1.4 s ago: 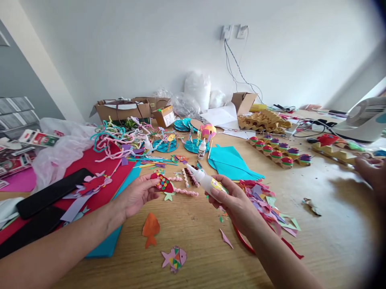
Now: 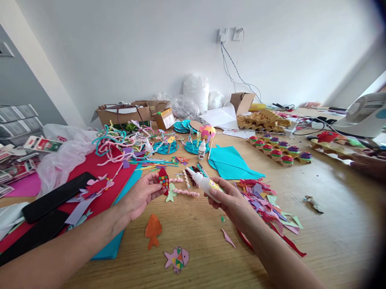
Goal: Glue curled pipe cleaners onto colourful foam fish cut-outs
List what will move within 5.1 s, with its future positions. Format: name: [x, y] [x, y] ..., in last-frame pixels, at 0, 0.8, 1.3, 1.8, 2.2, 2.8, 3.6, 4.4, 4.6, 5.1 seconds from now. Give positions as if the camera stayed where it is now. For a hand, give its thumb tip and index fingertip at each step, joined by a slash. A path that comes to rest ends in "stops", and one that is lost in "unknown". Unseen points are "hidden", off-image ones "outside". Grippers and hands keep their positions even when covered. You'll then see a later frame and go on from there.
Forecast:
white glue bottle with yellow label: [206, 184] [194, 181] [196, 181] [195, 183] [200, 185] [214, 185] [216, 184] [184, 193] [184, 196] [183, 197]
red foam fish with coloured dots: [163, 181] [171, 186] [172, 190] [171, 190] [170, 196] [174, 213] [174, 213] [174, 218] stops
left hand: [167, 186]/[164, 179] [181, 191]/[178, 185] [167, 179]/[170, 183] [176, 193]/[174, 190] [170, 192]/[169, 194] [176, 211]/[176, 208] [169, 212]/[175, 214] [167, 227]/[177, 220] stops
right hand: [208, 188]/[206, 184] [199, 180]/[185, 180] [200, 178]/[188, 181] [198, 182]/[188, 181] [204, 183]/[193, 183] [217, 189]/[219, 183] [215, 187]/[218, 182] [177, 204]/[182, 196] [177, 206]/[180, 195] [175, 207]/[184, 202]

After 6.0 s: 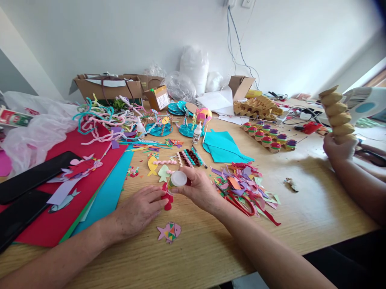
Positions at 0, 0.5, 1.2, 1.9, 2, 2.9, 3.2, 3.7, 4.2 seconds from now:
right hand: [168, 188]/[179, 186] [169, 188]/[177, 185] [170, 190]/[177, 183] [170, 189]/[178, 186] [170, 187]/[178, 185] [170, 189]/[168, 176] [168, 191]/[171, 179] [166, 191]/[172, 181] [165, 191]/[170, 182]

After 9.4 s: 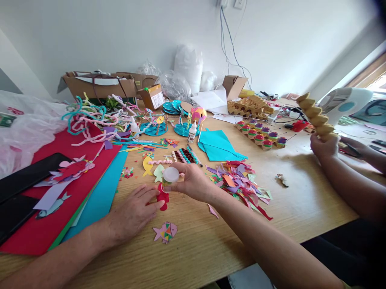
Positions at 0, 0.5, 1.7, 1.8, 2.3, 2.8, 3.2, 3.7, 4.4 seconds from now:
white glue bottle with yellow label: [169, 177] [169, 174] [168, 178] [170, 174] [177, 170] [179, 170] [169, 177] [151, 186] [179, 166]
left hand: [155, 207]/[165, 204] [154, 207]/[165, 205] [152, 207]/[164, 204] [152, 207]/[164, 204] [150, 207]/[164, 202] [152, 204]/[163, 204] [124, 206]/[141, 211] [128, 214]/[145, 215] [135, 206]/[144, 208]
right hand: [162, 190]/[165, 179] [162, 188]/[164, 176] [162, 191]/[161, 177] [163, 187]/[165, 176] [167, 180]/[173, 174] [169, 181]/[173, 172] [159, 192]/[163, 180] [143, 200]/[151, 191] [176, 168]/[179, 163]

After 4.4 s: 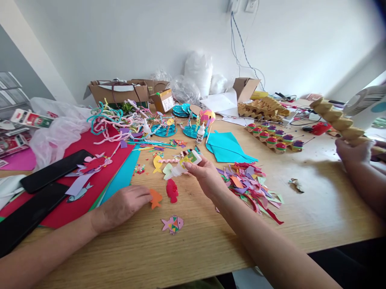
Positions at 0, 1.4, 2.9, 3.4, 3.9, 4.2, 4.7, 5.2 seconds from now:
white glue bottle with yellow label: [187, 163] [176, 174] [168, 175] [173, 170] [178, 166] [184, 162] stops
orange foam fish with stripes: [155, 197] [158, 200] [157, 200] [158, 199] [158, 196] [148, 184] [143, 175] [135, 170]
left hand: [146, 198]/[154, 201] [150, 206]/[157, 204] [150, 206]/[156, 204] [148, 201]/[156, 202] [149, 200]/[155, 204] [148, 186]/[150, 184] [143, 180]/[137, 176] [140, 177]/[135, 173]
right hand: [184, 164]/[187, 161] [165, 187]/[170, 176] [158, 187]/[165, 180] [165, 177]/[167, 168] [172, 171]/[178, 164] [178, 166]/[182, 160] [180, 165]/[184, 160] [179, 165]/[180, 158]

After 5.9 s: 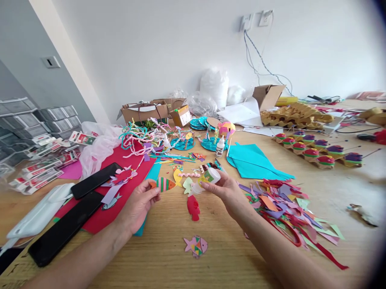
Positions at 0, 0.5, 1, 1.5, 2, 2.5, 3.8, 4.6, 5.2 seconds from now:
white glue bottle with yellow label: [207, 180] [207, 180] [207, 181] [208, 181] [209, 179] [191, 191] [185, 197] stops
orange foam fish with stripes: [163, 185] [160, 185] [163, 184] [167, 185] [180, 206] [179, 212] stops
left hand: [164, 189]/[159, 187] [163, 180]/[160, 180] [166, 180]/[164, 182] [167, 182]/[169, 183] [175, 206]/[179, 211] [176, 222]/[181, 223] [172, 222]/[182, 221] [174, 223]/[181, 221] [174, 225]/[181, 221]
right hand: [201, 184]/[203, 176] [201, 184]/[203, 177] [201, 184]/[203, 177] [201, 184]/[203, 176] [202, 185]/[206, 178] [183, 202]/[189, 194] [178, 205]/[184, 198] stops

